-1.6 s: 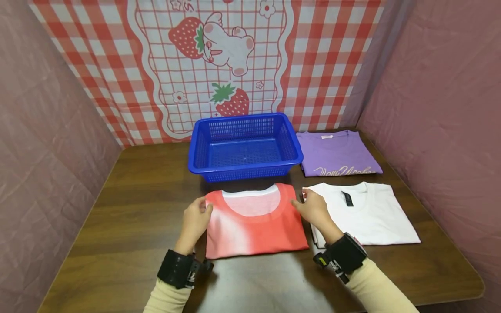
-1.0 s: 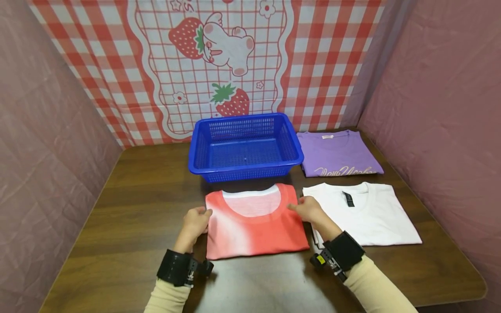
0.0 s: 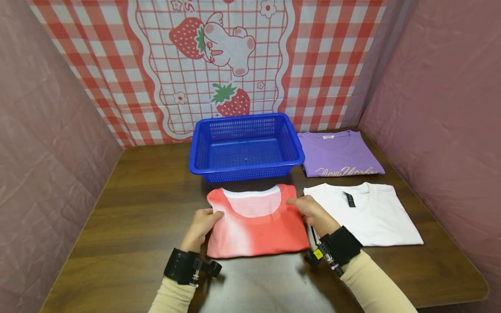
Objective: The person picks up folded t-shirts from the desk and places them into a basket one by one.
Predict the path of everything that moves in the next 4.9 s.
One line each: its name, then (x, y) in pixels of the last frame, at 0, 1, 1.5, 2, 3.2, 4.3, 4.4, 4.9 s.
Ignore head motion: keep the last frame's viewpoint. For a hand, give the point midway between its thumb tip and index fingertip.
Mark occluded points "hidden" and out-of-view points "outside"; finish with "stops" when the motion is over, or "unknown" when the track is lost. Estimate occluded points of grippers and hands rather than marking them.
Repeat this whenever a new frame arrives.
red and white gradient t-shirt: (257, 222) (257, 222) (256, 221) (256, 221) (256, 221) (257, 214) (256, 211) (257, 194)
left hand: (227, 214) (229, 205) (232, 203) (232, 204) (229, 202) (226, 200) (225, 198) (223, 181)
right hand: (291, 204) (292, 199) (287, 197) (287, 198) (290, 193) (298, 189) (298, 188) (301, 172)

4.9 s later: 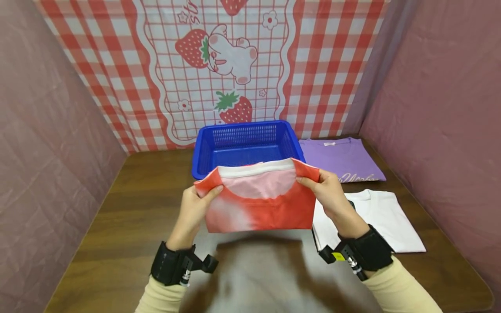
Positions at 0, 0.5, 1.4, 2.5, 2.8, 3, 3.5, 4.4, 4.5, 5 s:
red and white gradient t-shirt: (259, 198) (260, 180) (255, 151) (250, 144) (251, 150) (250, 153) (249, 155) stops
left hand: (225, 185) (227, 164) (221, 131) (224, 129) (227, 137) (227, 141) (226, 147) (229, 153) (229, 154) (234, 156)
right hand: (302, 177) (305, 156) (300, 125) (289, 123) (287, 133) (286, 138) (283, 142) (278, 150) stops

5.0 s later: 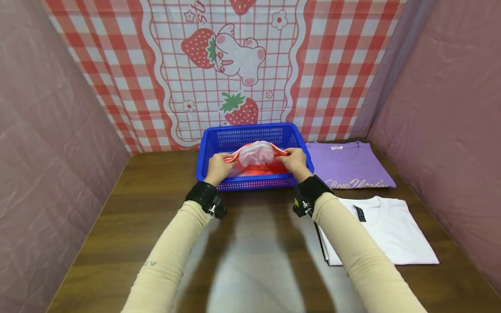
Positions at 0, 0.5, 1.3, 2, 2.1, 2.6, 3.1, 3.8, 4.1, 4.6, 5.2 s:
white t-shirt: (383, 230) (383, 230) (383, 230) (383, 230) (383, 230) (383, 230) (383, 230) (383, 230) (383, 230) (383, 230) (373, 234)
left hand: (239, 159) (242, 159) (244, 159) (235, 147) (233, 144) (232, 145) (244, 146) (293, 165) (310, 181) (321, 202) (327, 224)
right hand: (284, 156) (288, 153) (295, 151) (298, 152) (300, 151) (298, 154) (298, 154) (311, 165) (330, 171) (369, 184) (411, 219)

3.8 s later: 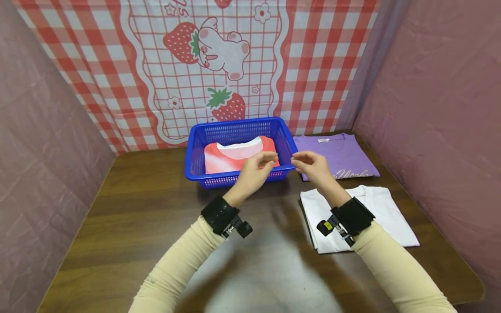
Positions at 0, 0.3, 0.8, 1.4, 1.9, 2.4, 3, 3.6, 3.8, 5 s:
white t-shirt: (376, 214) (376, 214) (376, 214) (352, 220) (353, 220) (349, 220) (324, 229) (319, 231) (319, 231) (266, 245)
left hand: (280, 158) (297, 174) (308, 194) (315, 215) (321, 222) (316, 224) (288, 233) (278, 220) (277, 217) (229, 225)
right hand: (297, 158) (316, 163) (354, 174) (393, 206) (395, 211) (392, 209) (363, 213) (356, 213) (357, 209) (304, 221)

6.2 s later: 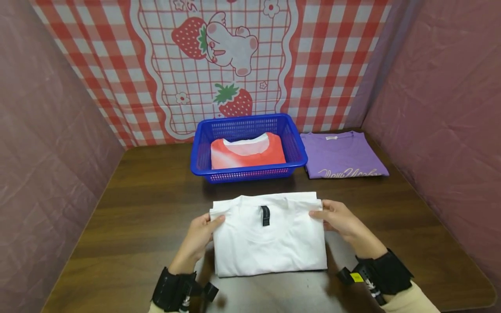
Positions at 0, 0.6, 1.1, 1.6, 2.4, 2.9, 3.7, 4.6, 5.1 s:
white t-shirt: (268, 236) (266, 221) (263, 205) (262, 185) (257, 149) (254, 133) (250, 146) stops
left hand: (230, 215) (224, 203) (222, 190) (222, 172) (220, 133) (218, 119) (222, 137) (223, 145) (225, 145)
right hand: (313, 209) (313, 197) (312, 183) (310, 166) (306, 132) (302, 116) (291, 136) (286, 141) (284, 143)

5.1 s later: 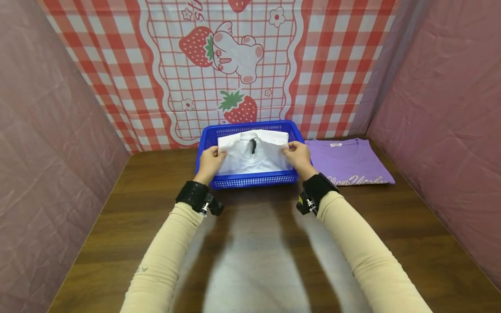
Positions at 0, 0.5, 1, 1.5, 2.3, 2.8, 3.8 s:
left hand: (231, 151) (233, 150) (237, 149) (235, 149) (235, 152) (240, 155) (290, 184)
right hand: (289, 149) (288, 149) (292, 148) (290, 148) (290, 149) (290, 153) (316, 175)

